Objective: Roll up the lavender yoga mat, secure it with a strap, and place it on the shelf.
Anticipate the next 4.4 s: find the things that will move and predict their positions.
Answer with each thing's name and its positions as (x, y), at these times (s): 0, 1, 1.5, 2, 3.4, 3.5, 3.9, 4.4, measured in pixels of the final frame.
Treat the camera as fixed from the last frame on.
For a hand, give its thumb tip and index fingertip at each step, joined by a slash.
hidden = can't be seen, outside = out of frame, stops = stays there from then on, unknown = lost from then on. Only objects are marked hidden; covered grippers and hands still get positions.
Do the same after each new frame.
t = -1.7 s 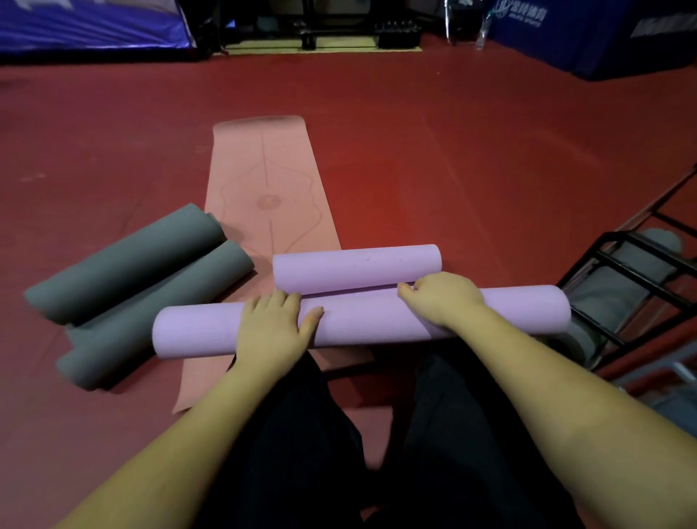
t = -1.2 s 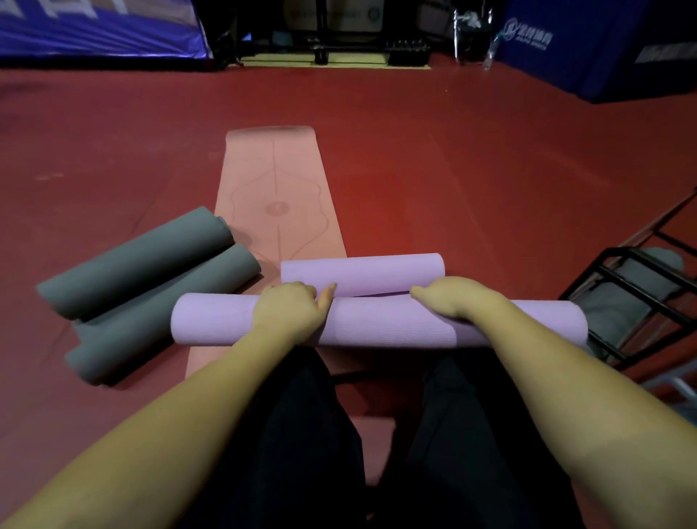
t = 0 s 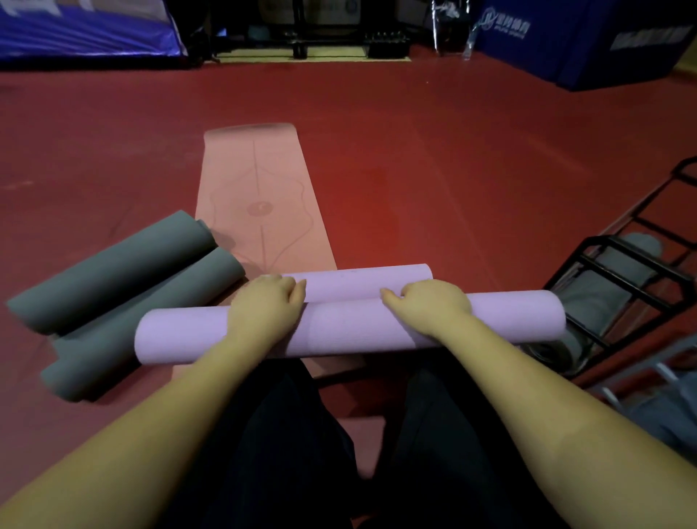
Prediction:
lavender yoga mat: (351, 325) (360, 338) (349, 326) (351, 320) (350, 327) (347, 327) (350, 320) (361, 344)
left hand: (299, 279)/(285, 304) (311, 299)/(290, 317) (319, 291)/(303, 299) (309, 306)/(288, 315) (314, 274)/(297, 294) (304, 265)/(290, 290) (304, 297)/(285, 316) (307, 296)/(288, 321)
right hand: (386, 290)/(407, 302) (384, 294)/(399, 305) (381, 297)/(404, 298) (375, 282)/(399, 295) (380, 294)/(403, 300) (377, 290)/(400, 300) (372, 280)/(394, 292) (382, 295)/(395, 309)

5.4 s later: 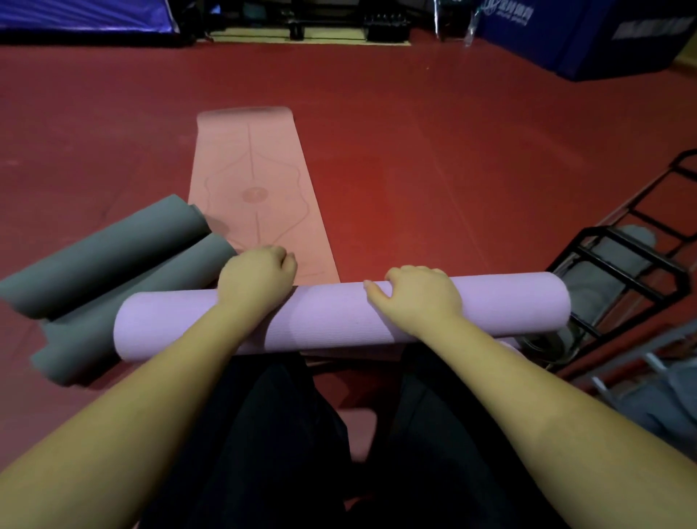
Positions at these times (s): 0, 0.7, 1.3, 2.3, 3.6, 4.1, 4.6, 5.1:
lavender yoga mat: (343, 315) (357, 305) (358, 328) (351, 304) (350, 319) (346, 309) (352, 300) (353, 317)
left hand: (288, 253)/(277, 273) (284, 344)/(294, 280) (293, 374)/(308, 304) (297, 364)/(285, 286) (289, 354)/(304, 303) (298, 313)/(298, 275) (281, 355)/(282, 281) (281, 363)/(280, 290)
right hand: (370, 283)/(394, 287) (367, 264)/(389, 273) (369, 275)/(387, 290) (354, 263)/(380, 272) (379, 267)/(398, 286) (371, 265)/(396, 278) (363, 258)/(388, 265) (373, 268)/(389, 281)

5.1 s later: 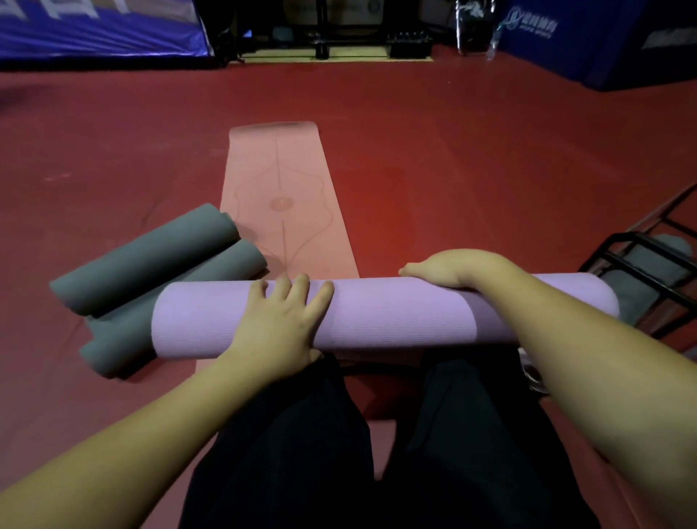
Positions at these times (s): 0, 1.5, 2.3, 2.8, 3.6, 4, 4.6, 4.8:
lavender yoga mat: (381, 313) (367, 301) (375, 305) (379, 318) (371, 302) (371, 297) (369, 311) (373, 316)
left hand: (314, 353)/(315, 285) (323, 352)/(309, 283) (310, 349)/(319, 275) (321, 370)/(329, 288) (326, 307)/(318, 273) (306, 346)/(319, 285) (319, 358)/(319, 288) (318, 376)/(316, 299)
right hand: (401, 267)/(415, 282) (381, 260)/(402, 270) (386, 257)/(400, 271) (385, 272)/(400, 287) (379, 258)/(405, 272) (373, 258)/(388, 273) (378, 268)/(395, 284) (373, 276)/(384, 284)

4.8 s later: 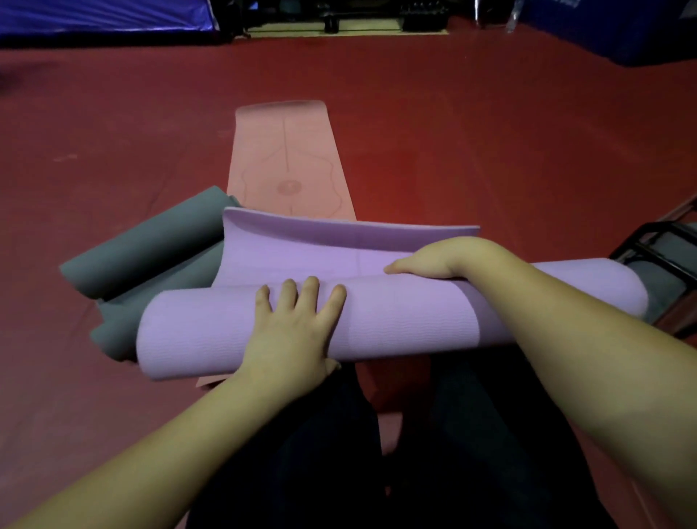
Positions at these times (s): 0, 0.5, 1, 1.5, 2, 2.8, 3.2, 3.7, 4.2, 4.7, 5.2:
lavender yoga mat: (387, 310) (378, 294) (380, 278) (403, 275) (405, 305) (401, 280) (397, 274) (399, 309) (400, 300) (393, 287) (394, 286)
left hand: (328, 371)/(327, 291) (341, 321)/(345, 261) (343, 341)/(343, 269) (341, 322)/(357, 244) (350, 365)/(358, 274) (375, 293)/(369, 234) (340, 322)/(359, 252) (353, 369)/(360, 282) (367, 342)/(376, 258) (389, 300)/(367, 245) (375, 239)/(353, 226)
right hand: (387, 267)/(398, 275) (385, 248)/(409, 262) (384, 237)/(397, 257) (401, 238)/(410, 258) (402, 263)/(410, 280) (404, 227)/(423, 250) (393, 227)/(403, 251) (392, 257)/(405, 278) (399, 231)/(404, 208) (392, 217)/(397, 214) (387, 241)/(388, 240)

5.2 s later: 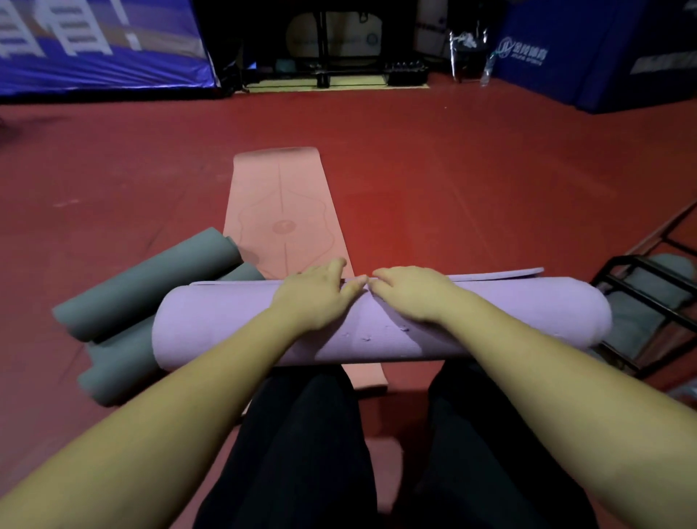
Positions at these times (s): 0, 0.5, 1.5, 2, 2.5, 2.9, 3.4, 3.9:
lavender yoga mat: (381, 322) (383, 316) (431, 230) (432, 324) (443, 334) (435, 345) (437, 332) (428, 345)
left hand: (362, 278)/(341, 266) (338, 333)/(348, 339) (385, 226)/(405, 246) (394, 266)/(421, 270) (437, 253)/(433, 247) (426, 269)/(428, 268) (421, 246)/(429, 250) (421, 271)/(417, 274)
right hand: (374, 279)/(375, 278) (362, 272)/(381, 286) (473, 247)/(446, 263) (490, 274)/(457, 280) (487, 262)/(465, 266) (476, 284)/(459, 285) (478, 256)/(460, 260) (464, 277)/(447, 282)

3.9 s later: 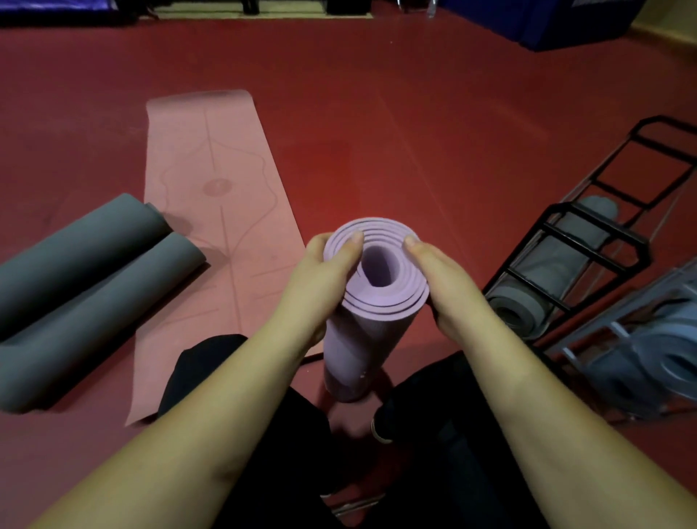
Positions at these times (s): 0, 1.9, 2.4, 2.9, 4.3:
lavender yoga mat: (366, 322) hidden hidden (497, 364) (375, 327)
black elastic strap: hidden (525, 479) (550, 473) (578, 465) (376, 233)
right hand: (402, 243)/(386, 249) (506, 497)/(497, 497) unknown

